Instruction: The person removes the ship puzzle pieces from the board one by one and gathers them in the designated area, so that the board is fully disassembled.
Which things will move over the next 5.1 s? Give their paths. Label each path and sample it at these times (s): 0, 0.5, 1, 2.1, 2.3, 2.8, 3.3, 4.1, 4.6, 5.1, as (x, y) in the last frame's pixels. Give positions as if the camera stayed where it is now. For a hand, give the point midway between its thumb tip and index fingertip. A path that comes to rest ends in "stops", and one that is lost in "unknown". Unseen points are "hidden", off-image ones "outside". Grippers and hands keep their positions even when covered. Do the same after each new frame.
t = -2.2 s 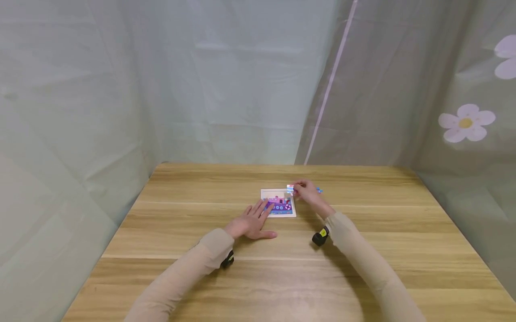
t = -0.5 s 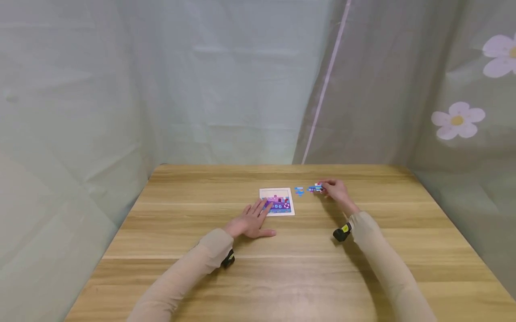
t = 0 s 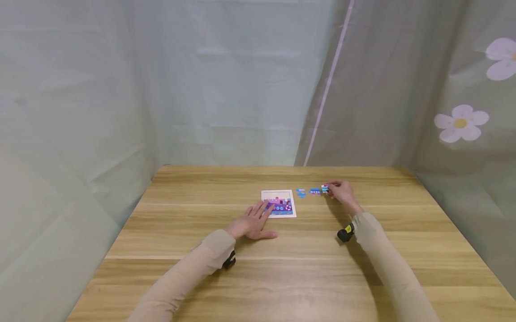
right hand: (320, 185) (322, 187) (321, 189) (320, 187) (319, 186) (311, 185) (305, 184) (294, 189) (291, 190) (287, 193)

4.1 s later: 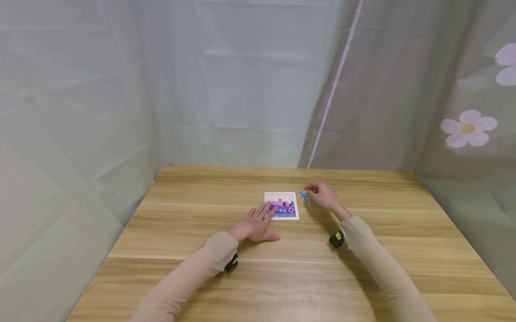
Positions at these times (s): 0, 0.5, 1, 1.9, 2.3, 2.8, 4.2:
right hand: (297, 191) (294, 192) (290, 195) (283, 206) (283, 206) (283, 206) (288, 197)

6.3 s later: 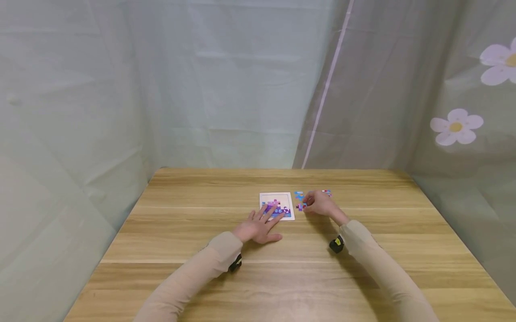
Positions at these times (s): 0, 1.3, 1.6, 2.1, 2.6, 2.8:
right hand: (295, 207) (293, 202) (288, 200) (281, 201) (276, 202) (275, 202)

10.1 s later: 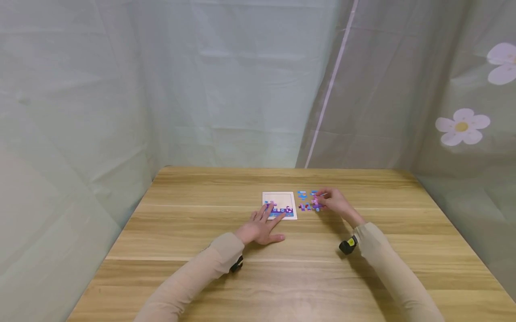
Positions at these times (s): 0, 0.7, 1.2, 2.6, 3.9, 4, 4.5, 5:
right hand: (309, 198) (313, 202) (313, 203) (309, 194) (295, 195) (294, 195) (285, 196) (277, 200)

